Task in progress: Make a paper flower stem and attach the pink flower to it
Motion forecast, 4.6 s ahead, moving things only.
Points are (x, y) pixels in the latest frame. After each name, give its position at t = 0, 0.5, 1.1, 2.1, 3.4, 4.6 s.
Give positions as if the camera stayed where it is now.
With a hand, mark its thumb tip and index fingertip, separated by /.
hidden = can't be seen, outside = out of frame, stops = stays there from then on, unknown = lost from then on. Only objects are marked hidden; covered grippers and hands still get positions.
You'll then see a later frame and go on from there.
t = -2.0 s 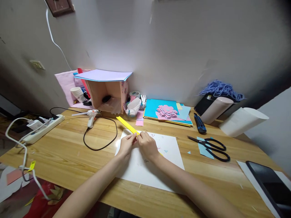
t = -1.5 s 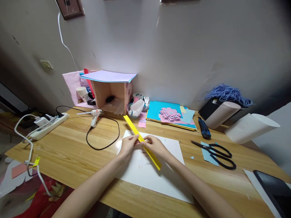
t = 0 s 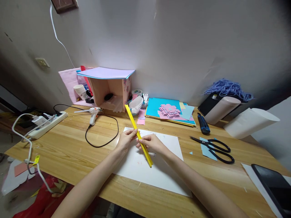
folded yellow paper strip: (139, 135) (139, 136) (138, 139) (140, 136) (140, 135) (71, 162)
left hand: (139, 130)/(139, 131) (139, 131)/(139, 132) (136, 128)/(136, 130) (140, 133)/(140, 134) (141, 132)/(140, 132) (67, 155)/(71, 155)
right hand: (137, 140)/(136, 142) (136, 141)/(136, 145) (135, 144)/(136, 147) (137, 140)/(137, 143) (138, 140)/(138, 142) (87, 123)/(94, 121)

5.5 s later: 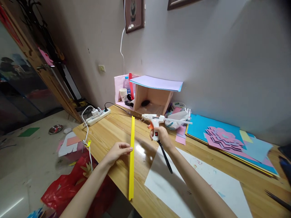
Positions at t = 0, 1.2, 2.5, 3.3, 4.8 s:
folded yellow paper strip: (132, 156) (138, 158) (137, 155) (139, 155) (136, 150)
left hand: (133, 149)/(132, 150) (140, 152)/(137, 155) (139, 149)/(136, 151) (140, 150)/(138, 153) (138, 146)/(136, 146)
right hand: (154, 127)/(146, 131) (157, 127)/(154, 135) (155, 129)/(153, 137) (157, 128)/(156, 133) (155, 131)/(154, 137)

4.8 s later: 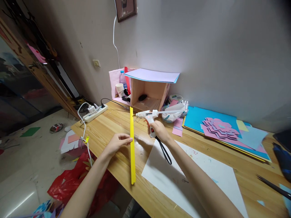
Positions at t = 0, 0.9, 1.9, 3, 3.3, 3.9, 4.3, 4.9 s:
folded yellow paper strip: (132, 144) (132, 142) (132, 140) (130, 137) stops
left hand: (133, 140)/(133, 140) (134, 138)/(133, 138) (132, 136)/(132, 135) (131, 133)/(130, 133) (131, 133)/(130, 133) (131, 133)/(130, 133) (131, 133)/(130, 132) (131, 131)/(130, 131)

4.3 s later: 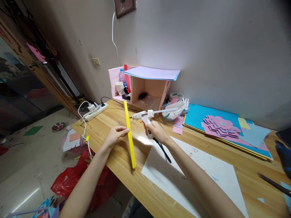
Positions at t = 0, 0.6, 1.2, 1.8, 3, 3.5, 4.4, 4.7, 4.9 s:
folded yellow paper strip: (130, 134) (129, 133) (129, 132) (129, 130) (128, 128) (127, 127) (126, 126) stops
left hand: (130, 131)/(129, 130) (130, 130)/(129, 129) (130, 129)/(129, 129) (130, 128)/(129, 128) (129, 126)/(128, 126) (128, 125)/(127, 125) (127, 124)/(127, 124) (127, 124)/(126, 123) (126, 123)/(125, 122)

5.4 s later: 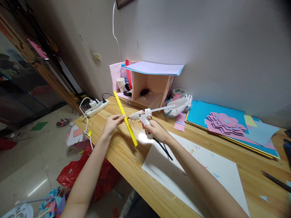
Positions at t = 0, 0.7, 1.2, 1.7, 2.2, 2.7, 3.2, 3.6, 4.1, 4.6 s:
folded yellow paper strip: (126, 119) (124, 117) (122, 116) (120, 115) (119, 114) (118, 114) (117, 113) (116, 113) stops
white hot glue gun: (144, 117) (143, 118) (142, 119) (141, 120) (141, 120) (141, 121) (140, 122) stops
left hand: (126, 117)/(125, 117) (125, 115)/(123, 115) (123, 115)/(122, 115) (122, 114)/(121, 115) (120, 113)/(119, 114) (119, 113)/(118, 113) (117, 113)/(116, 113) (117, 113)/(115, 113) stops
right hand: (144, 126)/(145, 129) (143, 127)/(145, 130) (143, 128)/(146, 131) (143, 128)/(146, 132) (142, 129)/(145, 133) (143, 130)/(145, 133) (142, 130)/(146, 136) stops

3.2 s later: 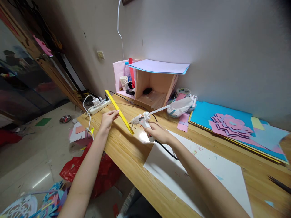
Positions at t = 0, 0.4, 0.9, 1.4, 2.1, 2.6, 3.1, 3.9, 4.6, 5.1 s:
folded yellow paper strip: (120, 111) (118, 111) (117, 111) (116, 111) (115, 110) (112, 111) (118, 124) (224, 136) (214, 139) (214, 140)
white hot glue gun: (143, 121) (143, 121) (143, 122) (143, 123) (143, 123) (147, 116) (134, 112) (135, 110) stops
left hand: (120, 111)/(119, 111) (119, 111)/(118, 111) (118, 110)/(117, 111) (117, 110)/(117, 111) (116, 109)/(114, 110) (113, 111)/(111, 111) (116, 121)/(116, 121) (225, 133)/(219, 133) (217, 140)/(211, 140) (219, 141)/(214, 143)
right hand: (145, 129)/(148, 135) (145, 130)/(149, 135) (145, 130)/(150, 135) (145, 130)/(150, 135) (145, 131)/(151, 137) (147, 124)/(146, 127) (134, 117)/(134, 117) (226, 163)/(225, 153) (231, 152)/(227, 150) (233, 152)/(227, 152)

